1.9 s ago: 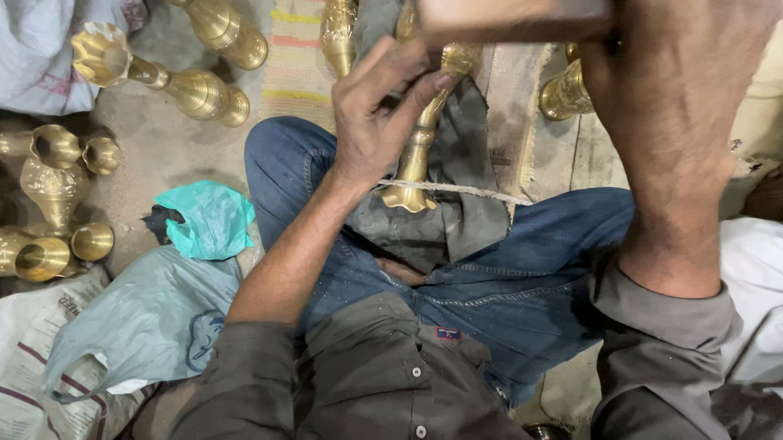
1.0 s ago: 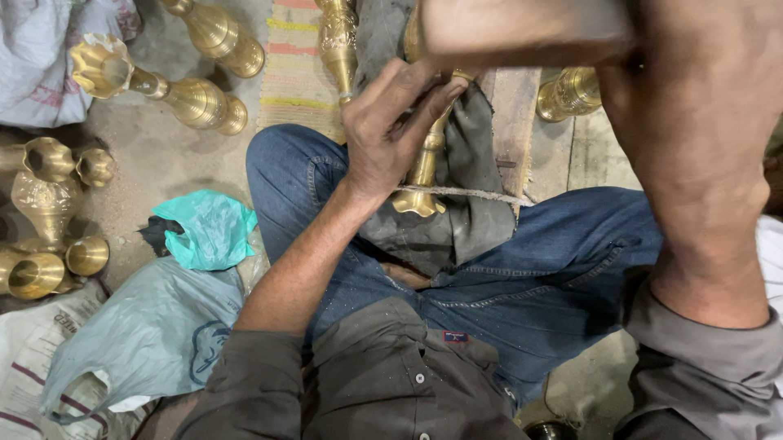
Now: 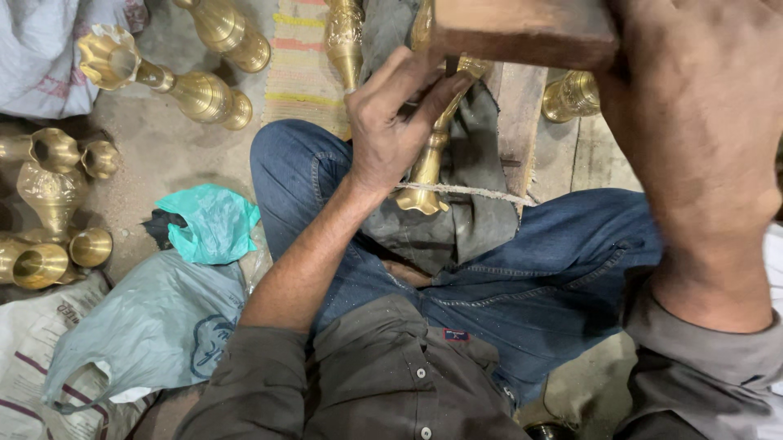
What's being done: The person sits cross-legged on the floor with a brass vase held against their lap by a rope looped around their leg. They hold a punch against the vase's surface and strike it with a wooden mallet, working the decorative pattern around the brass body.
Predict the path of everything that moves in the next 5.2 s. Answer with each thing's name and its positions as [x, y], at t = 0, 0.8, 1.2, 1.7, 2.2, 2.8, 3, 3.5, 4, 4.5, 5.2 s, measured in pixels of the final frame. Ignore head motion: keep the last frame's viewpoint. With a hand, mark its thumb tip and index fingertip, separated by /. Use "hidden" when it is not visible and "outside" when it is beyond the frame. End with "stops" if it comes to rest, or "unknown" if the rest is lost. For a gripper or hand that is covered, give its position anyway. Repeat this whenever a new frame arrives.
wooden mallet: [532, 32] [609, 22] [606, 25] [544, 7] [509, 17] [586, 21] [578, 17] [556, 33] [606, 30] [625, 32] [556, 31]
dark metal punch: [449, 66] [454, 50] [453, 51] [394, 135] [455, 153] [485, 55] [485, 47] [480, 62] [485, 52] [484, 50] [482, 57]
engraved brass vase: [443, 110] [443, 110] [443, 110] [445, 91] [451, 95] [448, 113] stops
left hand: [462, 87]/[448, 50] [462, 84]/[450, 44] [459, 88]/[449, 46] [433, 121]/[424, 93] [497, 168]/[492, 132] [474, 94]/[472, 52] [475, 88]/[475, 51] [476, 93]/[477, 55] [473, 93]/[474, 47] [477, 88]/[478, 43] [478, 93]/[470, 61]
right hand: [638, 63]/[645, 37] [605, 52]/[626, 26] [608, 53]/[618, 15] [501, 49]/outside [460, 63]/outside [585, 47]/[606, 17] [606, 52]/[624, 24] [608, 48]/[641, 71] [609, 55]/[634, 64] [631, 61]/[632, 57] [623, 55]/[631, 56]

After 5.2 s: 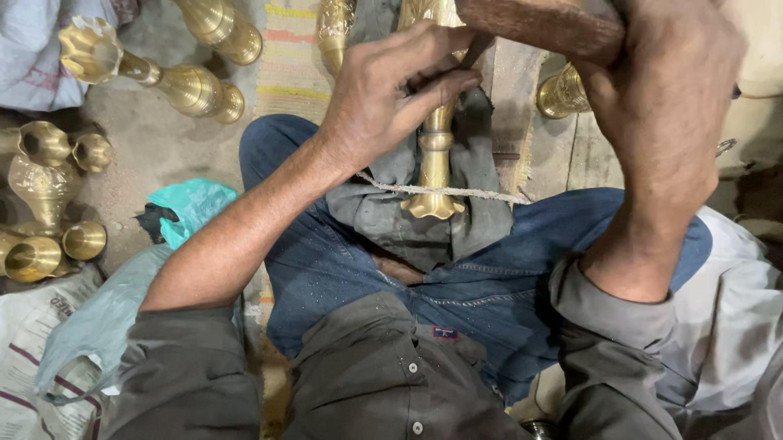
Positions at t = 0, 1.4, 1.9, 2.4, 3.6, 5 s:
wooden mallet: [551, 24] [566, 22] [631, 19] [628, 19] [551, 30] [591, 16]
dark metal punch: [473, 51] [477, 48] [478, 45] [479, 44] [471, 58] [491, 32]
left hand: [470, 88]/[461, 55] [468, 83]/[471, 41] [461, 82]/[472, 32] [464, 86]/[469, 37] [466, 85]/[468, 49] [475, 74]/[485, 19]
right hand: [620, 49]/[627, 51] [607, 62]/[621, 26] [603, 47]/[631, 60] [611, 54]/[615, 54] [625, 48]/[632, 50] [576, 41]/[605, 11]

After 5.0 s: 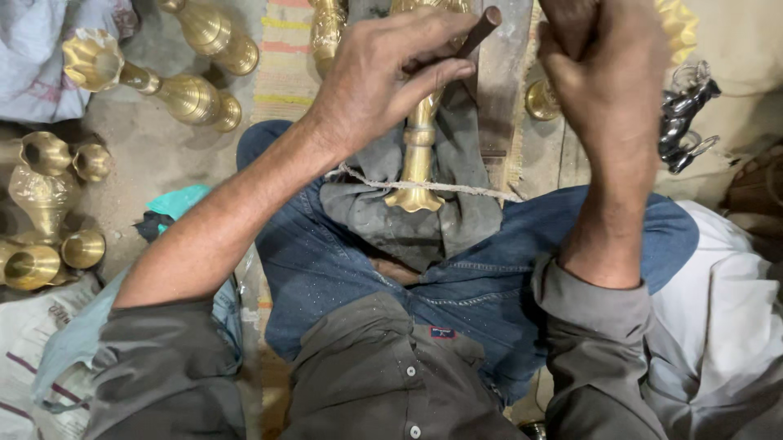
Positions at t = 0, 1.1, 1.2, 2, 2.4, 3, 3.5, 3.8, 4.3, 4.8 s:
wooden mallet: [570, 20] [585, 31] [566, 26] [607, 29] [590, 25] [638, 25] [592, 29] [557, 26] [590, 31] [555, 27]
left hand: [463, 77]/[470, 24] [461, 76]/[466, 26] [463, 78]/[470, 34] [462, 81]/[477, 24] [466, 77]/[470, 29] [460, 80]/[472, 26] [463, 79]/[471, 33] [465, 84]/[474, 36] [462, 79]/[474, 27] [461, 82]/[469, 42]
right hand: [558, 44]/[583, 15] [573, 53]/[595, 45] [585, 55]/[593, 42] [584, 47]/[585, 50] [589, 38]/[603, 51] [605, 20]/[625, 31] [587, 11]/[610, 19] [579, 28]/[596, 34] [597, 17]/[628, 13] [570, 37]/[595, 30]

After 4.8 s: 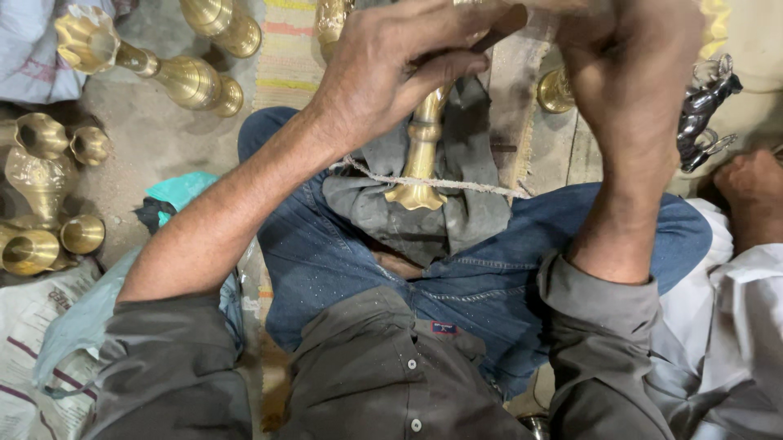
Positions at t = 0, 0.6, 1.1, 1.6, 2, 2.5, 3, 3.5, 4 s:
wooden mallet: [575, 15] [646, 17] [616, 13] [597, 19] [563, 19] [562, 21] [556, 22] [626, 25] [548, 24]
dark metal punch: [495, 33] [493, 37] [484, 25] [484, 27] [481, 30] [474, 35] [473, 36] [482, 29] [469, 42]
left hand: [474, 72]/[484, 30] [471, 72]/[486, 18] [471, 66]/[481, 15] [472, 64]/[485, 8] [463, 66]/[462, 34] [464, 62]/[473, 17] [462, 66]/[463, 40] [463, 64]/[478, 15] [460, 70]/[462, 38]
right hand: [591, 26]/[618, 19] [608, 16]/[646, 24] [610, 25]/[633, 40] [619, 26]/[635, 49] [617, 30]/[635, 22] [615, 22]/[635, 41] [620, 23]/[644, 42] [624, 21]/[657, 28] [612, 37]/[624, 21]

